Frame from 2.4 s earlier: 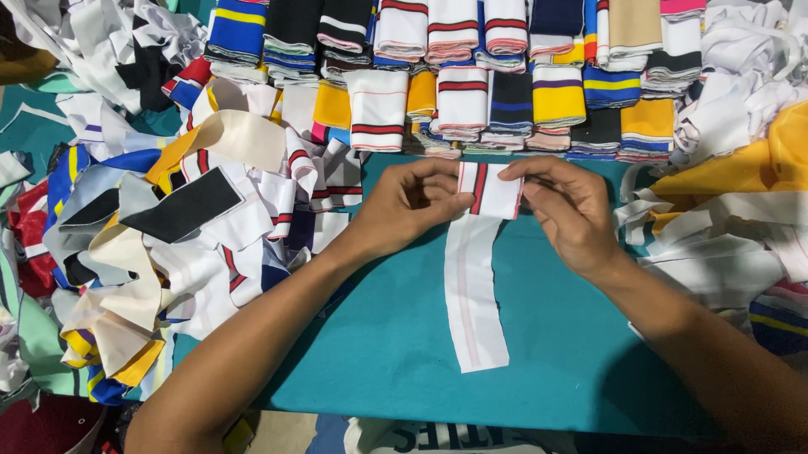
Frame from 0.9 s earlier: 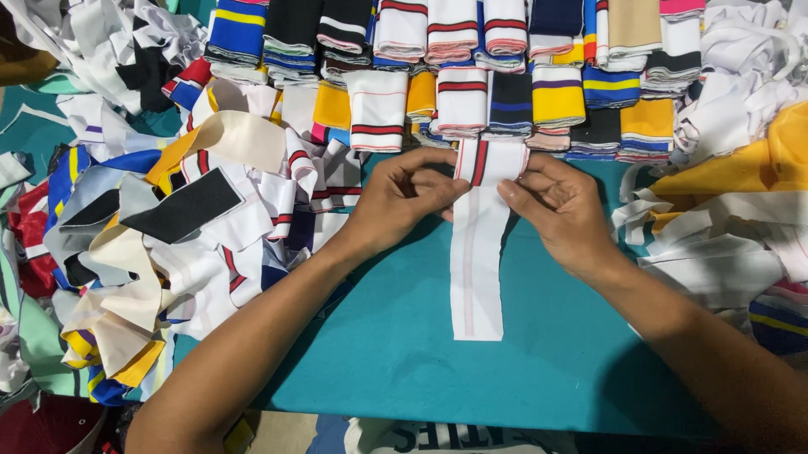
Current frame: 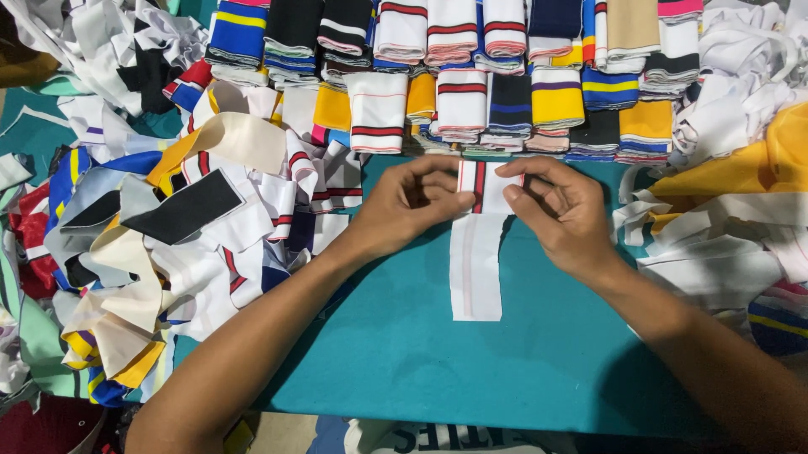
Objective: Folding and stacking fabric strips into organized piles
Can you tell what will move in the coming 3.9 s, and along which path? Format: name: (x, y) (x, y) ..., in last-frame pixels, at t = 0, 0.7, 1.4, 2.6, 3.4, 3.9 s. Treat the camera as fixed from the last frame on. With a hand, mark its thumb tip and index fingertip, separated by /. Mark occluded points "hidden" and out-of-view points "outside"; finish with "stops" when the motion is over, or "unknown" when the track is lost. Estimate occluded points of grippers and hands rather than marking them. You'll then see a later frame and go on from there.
white fabric strip with red stripe: (481, 228) (481, 217) (482, 210) (482, 211) (486, 198) (486, 192)

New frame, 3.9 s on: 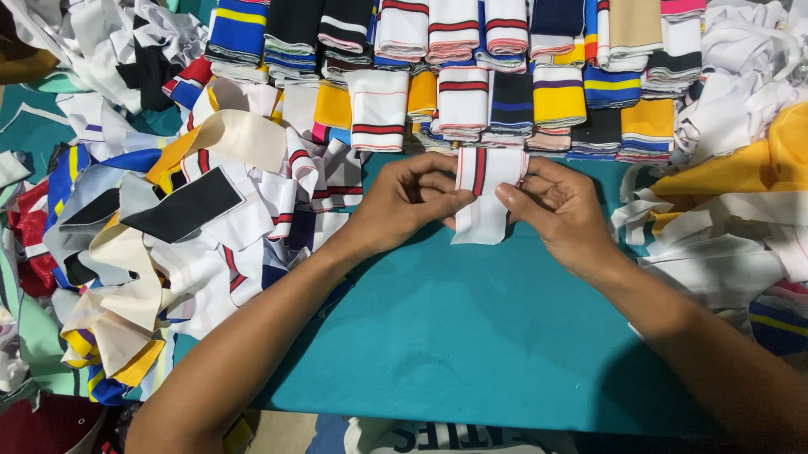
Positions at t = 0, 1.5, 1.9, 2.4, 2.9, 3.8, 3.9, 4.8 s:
white fabric strip with red stripe: (487, 190) (485, 188) (489, 184) (487, 184) (481, 203) (459, 200) stops
left hand: (469, 199)/(476, 171) (465, 194)/(467, 153) (469, 206)/(467, 154) (469, 198)/(474, 169) (449, 172)/(470, 175) (481, 208)/(482, 172) (483, 212)/(482, 171) (477, 215)/(478, 193)
right hand: (494, 189)/(490, 164) (491, 196)/(483, 177) (496, 190)/(493, 176) (499, 189)/(493, 175) (513, 184)/(495, 176) (489, 208)/(485, 188) (492, 210)/(485, 190) (491, 221)/(460, 194)

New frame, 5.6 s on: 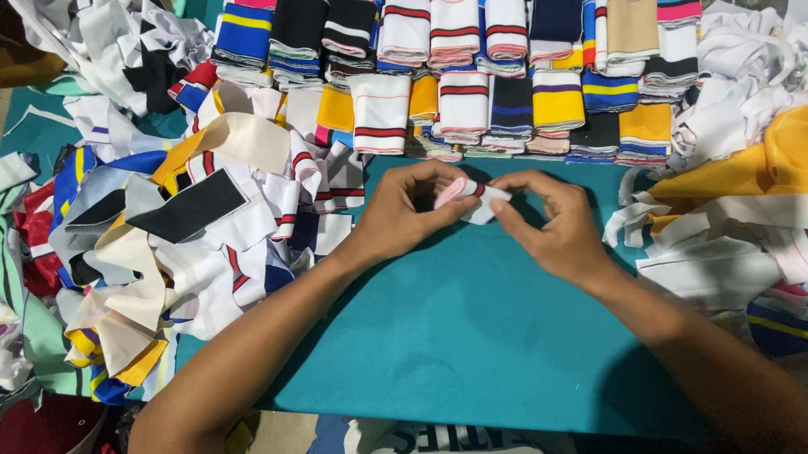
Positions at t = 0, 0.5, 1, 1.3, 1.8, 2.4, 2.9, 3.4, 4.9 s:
white fabric strip with red stripe: (472, 198) (486, 202) (484, 197) (514, 175) (382, 110) (407, 106) (407, 110) (401, 109) (410, 105)
left hand: (475, 205)/(475, 185) (479, 209)/(481, 194) (471, 204)/(472, 189) (457, 186)/(479, 198) (471, 229)/(476, 226) (468, 229)/(474, 227) (464, 229)/(473, 228) (464, 231)/(471, 230) (388, 229)/(414, 228)
right hand: (493, 204)/(490, 189) (501, 192)/(495, 183) (497, 193)/(494, 180) (529, 162)/(526, 146) (369, 93)/(366, 76) (401, 86)/(400, 73) (398, 94)/(401, 72) (408, 135)/(387, 111) (459, 216)/(459, 208)

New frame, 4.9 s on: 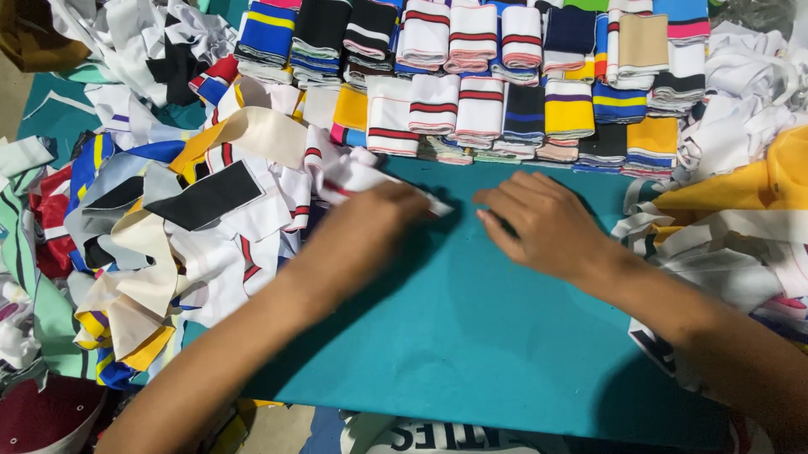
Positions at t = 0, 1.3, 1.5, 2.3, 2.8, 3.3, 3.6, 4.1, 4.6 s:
white fabric strip with red stripe: (360, 177) (425, 207) (518, 236) (473, 248) (485, 191) (441, 237) (495, 250) (471, 248) (504, 234)
left hand: (410, 221)/(435, 221) (552, 247)/(557, 250) (527, 172)/(540, 170) (505, 148)/(519, 149) (500, 150)/(516, 153) (499, 154)/(514, 157) (507, 164)/(522, 170) (507, 169)/(511, 180) (499, 166)/(505, 175)
right hand: (478, 212)/(478, 204) (437, 218)/(429, 213) (475, 239)/(475, 246) (509, 261)/(484, 248) (398, 251)/(391, 245) (444, 256)/(446, 252) (530, 295)/(537, 291) (464, 302)/(479, 269) (490, 303)/(482, 285)

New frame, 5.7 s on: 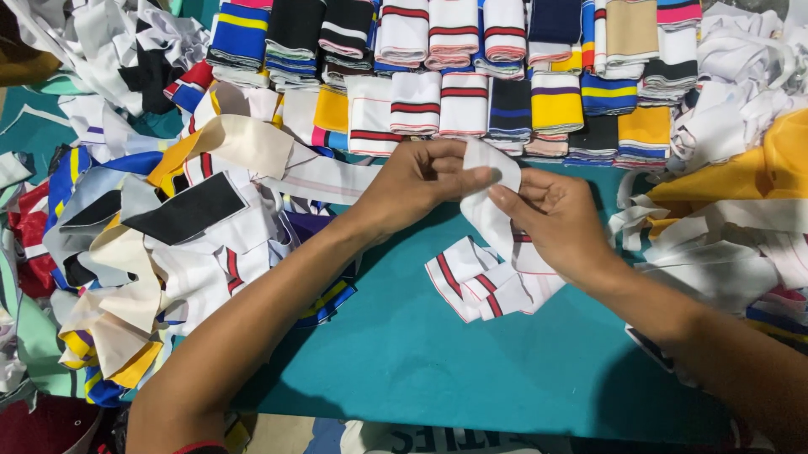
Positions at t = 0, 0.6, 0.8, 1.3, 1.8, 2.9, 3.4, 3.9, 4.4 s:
white fabric strip with red stripe: (495, 252) (489, 243) (481, 253) (473, 258) (477, 264) stops
left hand: (486, 176)/(489, 163) (470, 157)/(477, 153) (469, 154)/(480, 146) (471, 166)/(485, 162) (475, 183)/(494, 169) (462, 187)/(482, 175) (473, 192)/(483, 177) (471, 194)/(476, 182) (473, 186)/(479, 175)
right hand: (487, 192)/(483, 184) (496, 258)/(514, 241) (495, 259)/(476, 216) (480, 334)/(477, 285) (499, 208)/(499, 201) (531, 194)/(511, 182) (514, 186)/(505, 184) (512, 185)/(505, 187) (517, 181)/(503, 179)

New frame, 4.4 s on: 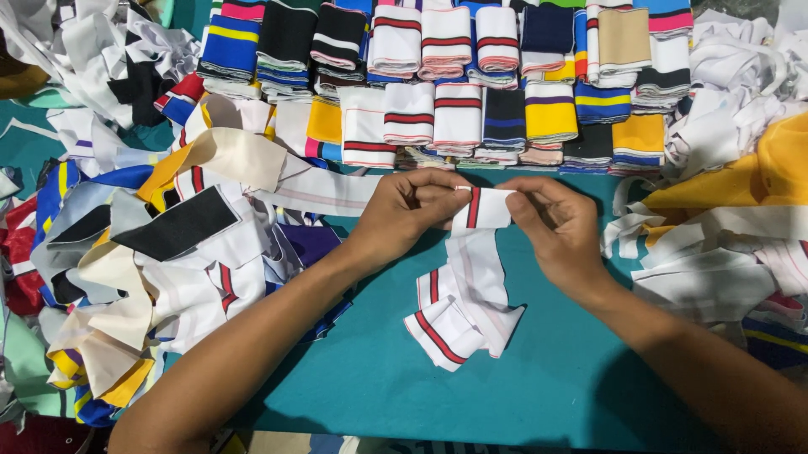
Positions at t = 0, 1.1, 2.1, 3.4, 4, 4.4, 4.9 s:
left hand: (466, 198)/(472, 187) (470, 210)/(475, 195) (456, 213)/(474, 203) (463, 209)/(471, 190) (469, 211)/(473, 191) (468, 212)/(475, 191) (456, 206)/(471, 198)
right hand: (510, 193)/(497, 190) (512, 201)/(506, 189) (516, 205)/(507, 201) (497, 213)/(490, 189) (498, 203)/(492, 194) (500, 204)/(496, 190) (512, 210)/(501, 205)

